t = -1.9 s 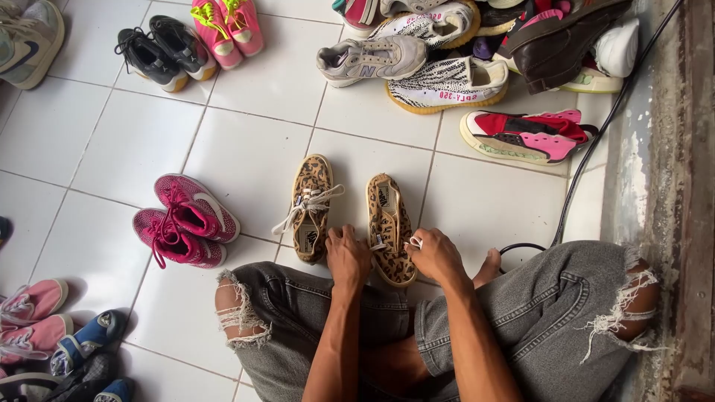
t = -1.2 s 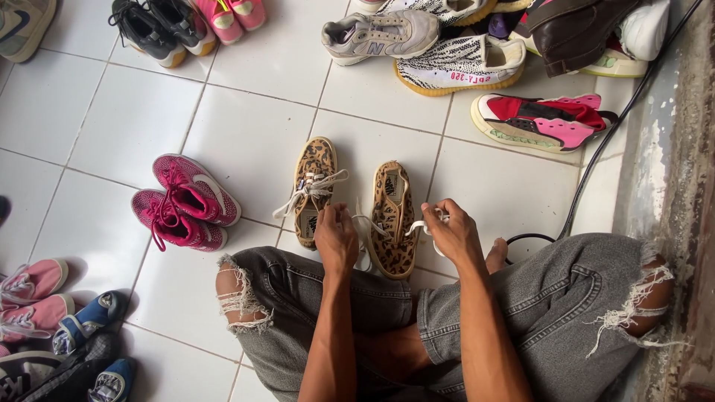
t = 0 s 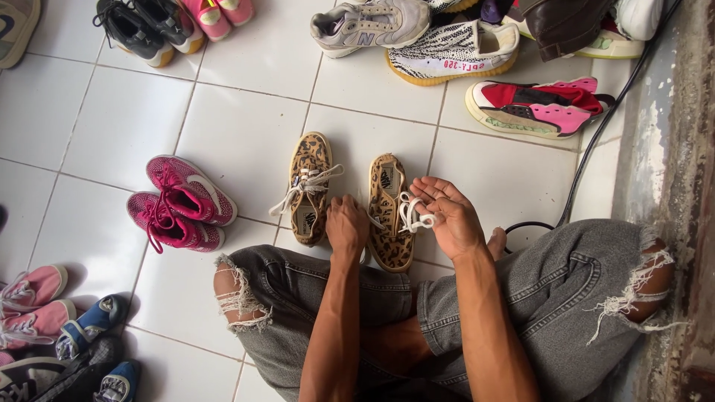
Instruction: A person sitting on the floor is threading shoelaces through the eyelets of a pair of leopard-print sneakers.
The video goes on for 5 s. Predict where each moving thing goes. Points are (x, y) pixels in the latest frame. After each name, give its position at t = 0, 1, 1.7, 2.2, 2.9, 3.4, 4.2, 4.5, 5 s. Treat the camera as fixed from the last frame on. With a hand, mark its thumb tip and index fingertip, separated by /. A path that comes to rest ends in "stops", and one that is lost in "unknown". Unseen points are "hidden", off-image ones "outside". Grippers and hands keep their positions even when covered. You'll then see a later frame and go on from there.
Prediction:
white shoelace: (409, 213) (414, 224) (404, 227) (410, 212) (396, 207) (396, 207) (394, 220) (385, 215) (391, 209)
left hand: (358, 208)/(354, 212) (396, 214)/(397, 233) (397, 211)/(405, 220) (394, 210)/(396, 223) (394, 210)/(404, 205) (387, 209)/(390, 205) (387, 215)/(392, 208) (347, 197)/(353, 191) (358, 195)/(351, 193)
right hand: (429, 208)/(424, 178) (471, 187)/(462, 218) (419, 203)/(421, 246) (424, 185)/(427, 193) (402, 200)/(399, 196) (396, 209)/(394, 207) (391, 214)/(384, 229) (396, 217)/(395, 235) (402, 213)/(397, 226)

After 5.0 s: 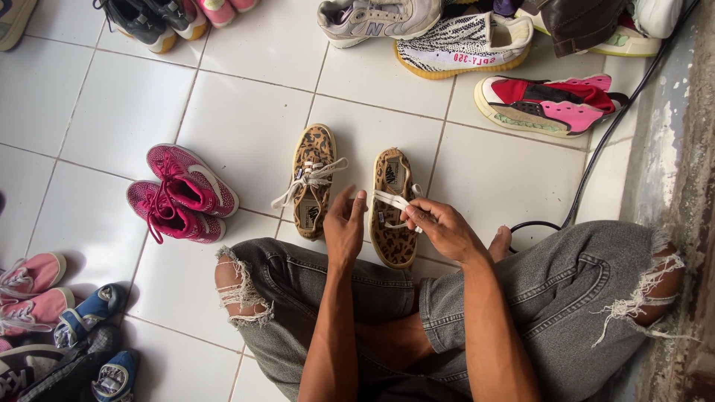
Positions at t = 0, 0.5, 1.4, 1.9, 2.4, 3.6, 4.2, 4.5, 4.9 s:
white shoelace: (397, 205) (385, 209) (391, 194) (392, 196) (393, 186) (380, 195) (392, 210) (390, 200) (378, 195)
left hand: (363, 190)/(355, 188) (363, 195)/(373, 195) (398, 219)/(399, 200) (403, 233)/(396, 215) (389, 216)/(381, 226) (323, 199)/(326, 196) (401, 221)/(398, 203) (415, 222)/(410, 220) (376, 201)/(380, 198)
right hand: (407, 209)/(402, 222) (400, 220)/(397, 237) (423, 196)/(412, 205) (400, 199)/(398, 220) (417, 187)/(396, 202) (452, 157)/(437, 184) (450, 164)/(451, 185) (427, 154)/(424, 162) (389, 218)/(385, 196)

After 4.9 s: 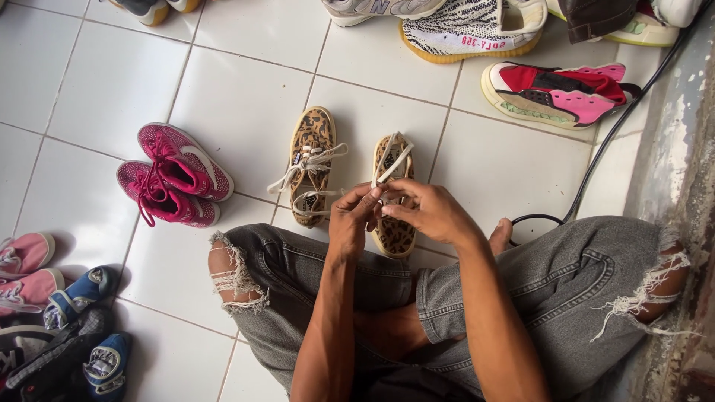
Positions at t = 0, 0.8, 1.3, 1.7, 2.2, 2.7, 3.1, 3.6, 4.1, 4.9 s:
white shoelace: (380, 184) (377, 188) (376, 194) (384, 204) (379, 209) (384, 207) (385, 207) (400, 201) (397, 203) (395, 205)
left hand: (378, 191)/(382, 188) (367, 191)/(372, 186) (378, 195)/(379, 188) (336, 181)/(346, 178) (368, 188)/(389, 191) (387, 199)/(399, 230) (383, 195)/(406, 234) (392, 191)/(401, 185) (397, 192)/(392, 185) (394, 192)/(391, 186)
right hand: (391, 209)/(386, 186) (399, 209)/(400, 181) (393, 221)/(394, 221) (456, 223)/(461, 225) (389, 219)/(384, 212) (405, 224)/(391, 195) (393, 216)/(391, 209) (413, 195)/(410, 191) (410, 207)/(404, 201) (406, 215)/(396, 206)

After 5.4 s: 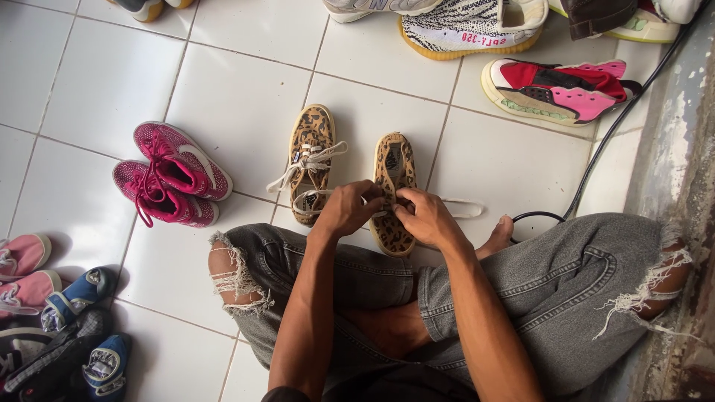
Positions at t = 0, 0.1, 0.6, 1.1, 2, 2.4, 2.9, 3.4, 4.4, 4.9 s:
white shoelace: (385, 205) (387, 206) (380, 205) (369, 207) (363, 205) (384, 207) (373, 208) (356, 206) (369, 205) (372, 206)
left hand: (383, 201)/(380, 198) (384, 209)/(382, 206) (373, 194)/(373, 195) (352, 170)/(354, 172) (318, 171)/(320, 178) (384, 211)/(375, 210) (355, 186)/(354, 192) (296, 167)/(296, 174) (379, 205)/(374, 201) (374, 205)/(372, 200)
right hand: (399, 210)/(393, 195) (398, 206)/(393, 194) (399, 201)/(397, 193) (397, 204)/(399, 197) (396, 206)/(400, 199) (414, 202)/(410, 208) (415, 204)/(413, 207) (409, 201)/(406, 193) (396, 196)/(410, 201) (395, 190)/(402, 198)

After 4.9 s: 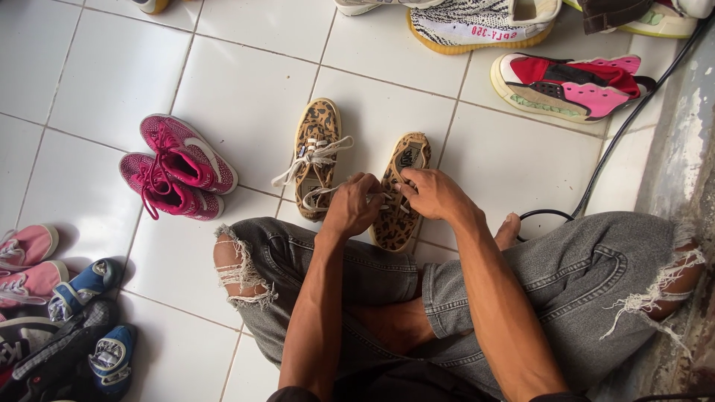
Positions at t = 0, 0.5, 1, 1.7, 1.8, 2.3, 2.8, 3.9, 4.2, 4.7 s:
white shoelace: (378, 200) (371, 200) (368, 195) (364, 189) (360, 187) (387, 181) (396, 179) (420, 183) (412, 193) (373, 177)
left hand: (380, 199)/(378, 194) (377, 202)/(371, 197) (377, 213)/(371, 208) (368, 190)/(366, 194) (361, 181)/(360, 183) (392, 191)/(391, 173) (389, 191)/(388, 181) (390, 197)/(391, 179) (396, 208)/(392, 219) (317, 195)/(316, 203)
right hand: (401, 183)/(409, 192) (400, 186)/(405, 178) (402, 189)/(412, 191) (377, 213)/(381, 203) (374, 204)/(378, 200) (401, 169)/(394, 170) (412, 166)/(403, 167) (431, 159)/(419, 161) (424, 165)/(412, 163) (459, 143)/(451, 142)

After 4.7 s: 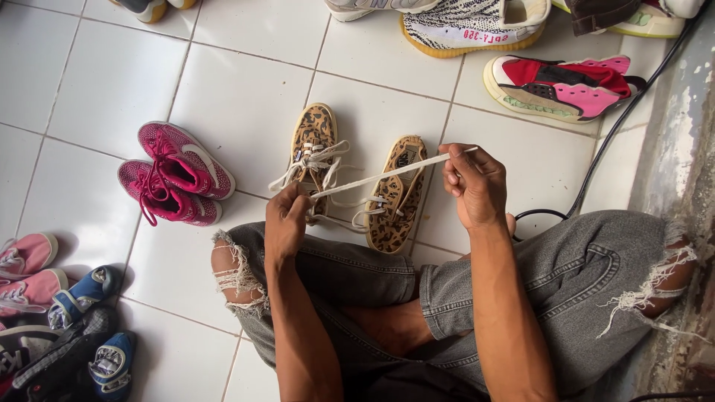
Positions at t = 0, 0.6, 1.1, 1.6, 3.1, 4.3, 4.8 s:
white shoelace: (369, 182) (392, 194) (392, 191) (400, 196) (404, 201) stops
left hand: (313, 200)/(313, 208) (390, 199)/(390, 196) (401, 193)/(398, 191) (394, 205)/(394, 205) (391, 201)/(399, 196) (386, 198)/(392, 192) (377, 182)/(382, 176)
right hand: (452, 147)/(444, 146) (406, 188)/(405, 183) (400, 185)/(402, 184) (409, 197)/(414, 207) (419, 193)/(417, 196) (413, 197)/(416, 208) (422, 177)/(437, 179)

